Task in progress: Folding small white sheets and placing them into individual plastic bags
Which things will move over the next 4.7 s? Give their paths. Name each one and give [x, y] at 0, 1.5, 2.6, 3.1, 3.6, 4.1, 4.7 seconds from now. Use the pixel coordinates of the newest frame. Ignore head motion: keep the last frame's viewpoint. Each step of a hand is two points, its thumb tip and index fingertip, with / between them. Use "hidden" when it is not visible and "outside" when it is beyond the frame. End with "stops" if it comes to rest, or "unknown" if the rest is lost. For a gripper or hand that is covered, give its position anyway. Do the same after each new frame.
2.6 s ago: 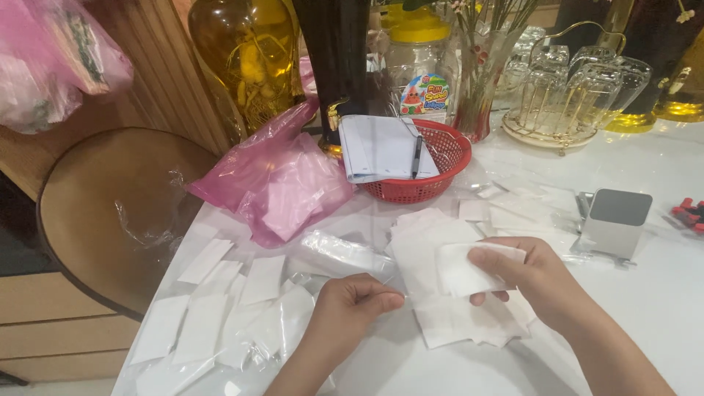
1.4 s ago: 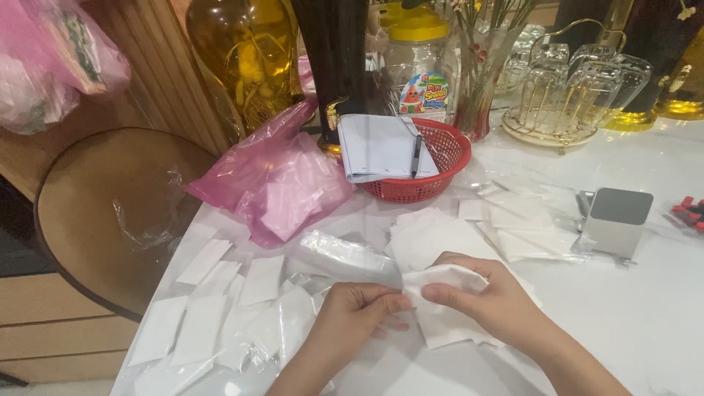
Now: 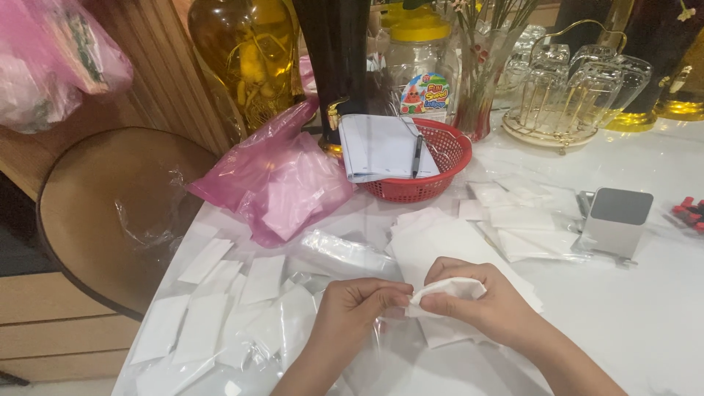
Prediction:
folded white sheet: [445, 293] [438, 300] [459, 271] [447, 284] [436, 289] [439, 292] [436, 296]
left hand: [396, 293]/[409, 299] [404, 290]/[410, 280] [403, 302]/[400, 304] [411, 311]/[407, 306] [405, 302]/[403, 298] [404, 298]/[403, 287] [405, 297]/[409, 290]
right hand: [420, 301]/[425, 310] [413, 302]/[417, 300] [441, 261]/[442, 266] [429, 286]/[424, 281] [414, 294]/[422, 300] [419, 294]/[419, 294] [412, 295]/[420, 301]

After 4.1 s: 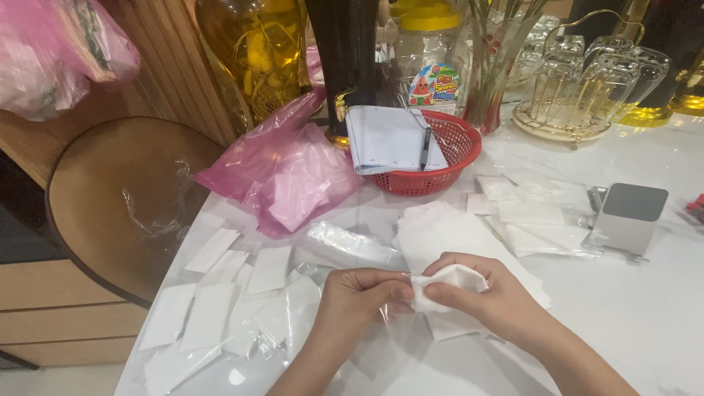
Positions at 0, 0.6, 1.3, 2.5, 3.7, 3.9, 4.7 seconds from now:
folded white sheet: [448, 285] [442, 290] [442, 302] [430, 314] [401, 352] [393, 364] [418, 324]
small clear plastic bag: [396, 324] [391, 332] [396, 340] [394, 359] [396, 358] [389, 367] [420, 319]
left hand: [412, 289]/[411, 279] [413, 289]/[417, 283] [421, 302]/[423, 275] [433, 327]/[431, 322] [433, 332]/[432, 328] [432, 330]/[433, 326] [427, 344]/[419, 273]
right hand: [427, 286]/[427, 287] [420, 287]/[428, 293] [434, 295]/[435, 300] [436, 321]/[448, 331] [429, 332]/[419, 346] [432, 335]/[424, 346] [417, 298]/[415, 269]

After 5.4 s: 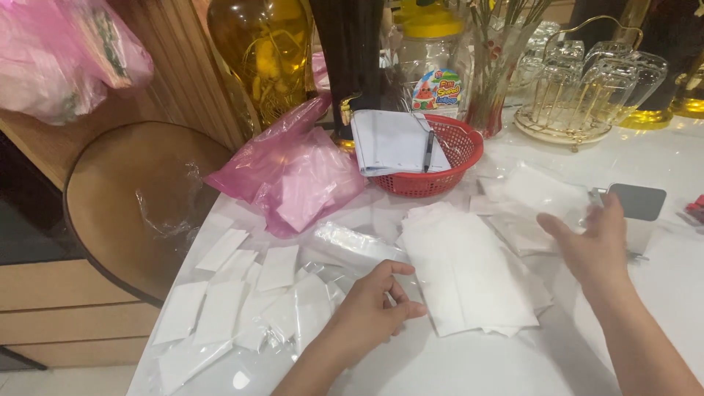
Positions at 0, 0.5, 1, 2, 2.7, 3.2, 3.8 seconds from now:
folded white sheet: [462, 273] [462, 273] [404, 269] [419, 289] [479, 253] [429, 289] [433, 308]
left hand: [424, 309]/[415, 276] [424, 306]/[422, 287] [402, 267]/[415, 265] [395, 264]/[412, 263] [416, 286]/[416, 266] [407, 272]/[415, 264] [413, 279]/[407, 246]
right hand: [543, 215]/[609, 196] [481, 262]/[479, 251] [419, 290]/[409, 278] [448, 250]/[455, 256] [493, 223]/[488, 230] [442, 274]/[432, 278] [462, 266]/[439, 275]

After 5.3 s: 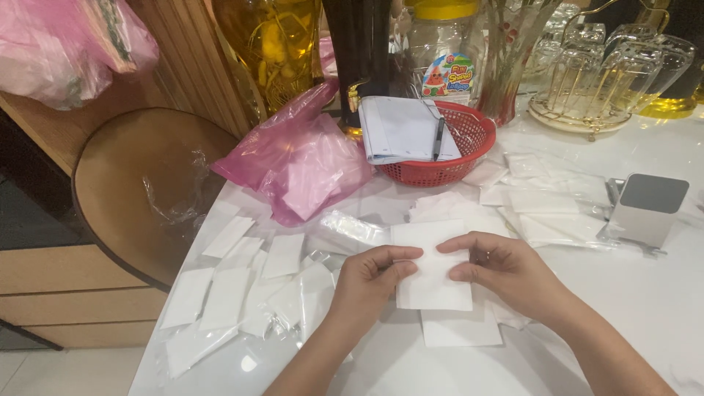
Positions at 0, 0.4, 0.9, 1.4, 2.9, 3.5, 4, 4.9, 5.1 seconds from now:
folded white sheet: [431, 265] [431, 265] [445, 276] [472, 279] [436, 301] [488, 238] [474, 251] [473, 250] [468, 257]
small clear plastic bag: hidden hidden [357, 233] [376, 242] [400, 289] [406, 278] [416, 284] stops
left hand: [414, 266]/[422, 255] [417, 274]/[414, 249] [420, 273]/[416, 268] [394, 269]/[399, 274] [418, 267]/[421, 270] [409, 262]/[415, 263] [423, 282]/[424, 276] [422, 282]/[427, 280] [424, 282]/[428, 271]
right hand: [450, 273]/[439, 253] [453, 267]/[437, 242] [445, 281]/[447, 268] [479, 277]/[481, 279] [440, 293]/[420, 284] [490, 230]/[486, 246] [480, 240]/[482, 251] [450, 261]/[452, 237] [447, 260]/[454, 242]

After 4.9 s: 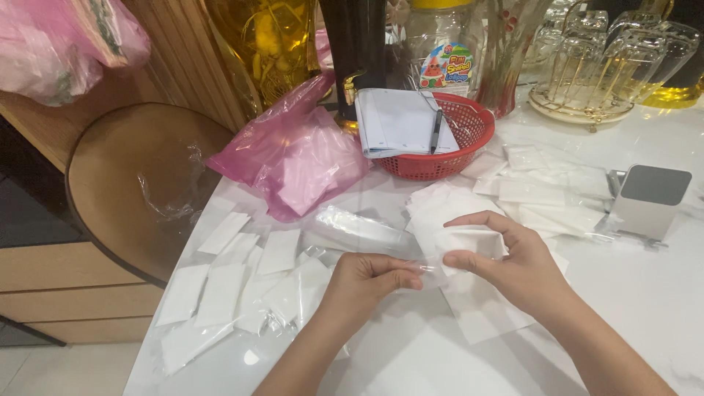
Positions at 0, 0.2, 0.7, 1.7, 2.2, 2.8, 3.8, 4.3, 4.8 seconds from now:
folded white sheet: [469, 245] [463, 253] [455, 259] [453, 277] [446, 276] [450, 290] [410, 328] [509, 208] [564, 206]
small clear plastic bag: [418, 280] [415, 282] [408, 294] [401, 307] [398, 316] [404, 341] [412, 324] [503, 210] [564, 206]
left hand: [417, 278]/[422, 276] [418, 278]/[422, 267] [416, 266]/[423, 266] [414, 266]/[425, 281] [427, 276]/[422, 287] [438, 311]/[436, 312] [443, 331]/[435, 258] [418, 280]/[407, 254] [421, 288]/[418, 274]
right hand: [445, 257]/[447, 232] [442, 256]/[450, 237] [434, 258]/[440, 264] [435, 279]/[431, 282] [447, 278]/[443, 272] [451, 266]/[451, 282] [446, 305]/[429, 308] [534, 199]/[559, 176] [468, 243]/[479, 250]

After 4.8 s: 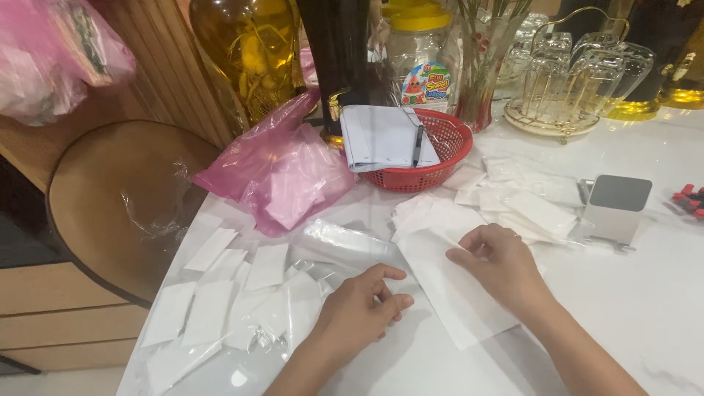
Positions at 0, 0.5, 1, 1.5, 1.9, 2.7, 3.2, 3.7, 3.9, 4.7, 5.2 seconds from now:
folded white sheet: [460, 283] [416, 297] [417, 309] [408, 295] [410, 283] [404, 264] [418, 289] [464, 253] [457, 264] [444, 280] [461, 257]
small clear plastic bag: hidden hidden hidden hidden hidden hidden [347, 245] [356, 244] [356, 243] [391, 292] [397, 292]
left hand: [407, 297]/[404, 284] [398, 279]/[400, 263] [357, 246]/[378, 243] [390, 270]/[402, 257] [398, 279]/[406, 268] [395, 279]/[396, 261] [402, 282]/[399, 284] [387, 274]/[383, 275] [387, 266]/[392, 270] [392, 266]/[399, 276] [401, 280]/[399, 276]
right hand: [452, 252]/[462, 259] [427, 269]/[420, 267] [452, 269]/[426, 277] [457, 259]/[425, 270] [434, 264]/[421, 230] [429, 272]/[418, 254] [419, 292]/[418, 274] [458, 244]/[474, 248] [450, 254]/[441, 251] [443, 269]/[433, 268] [457, 245]/[455, 247]

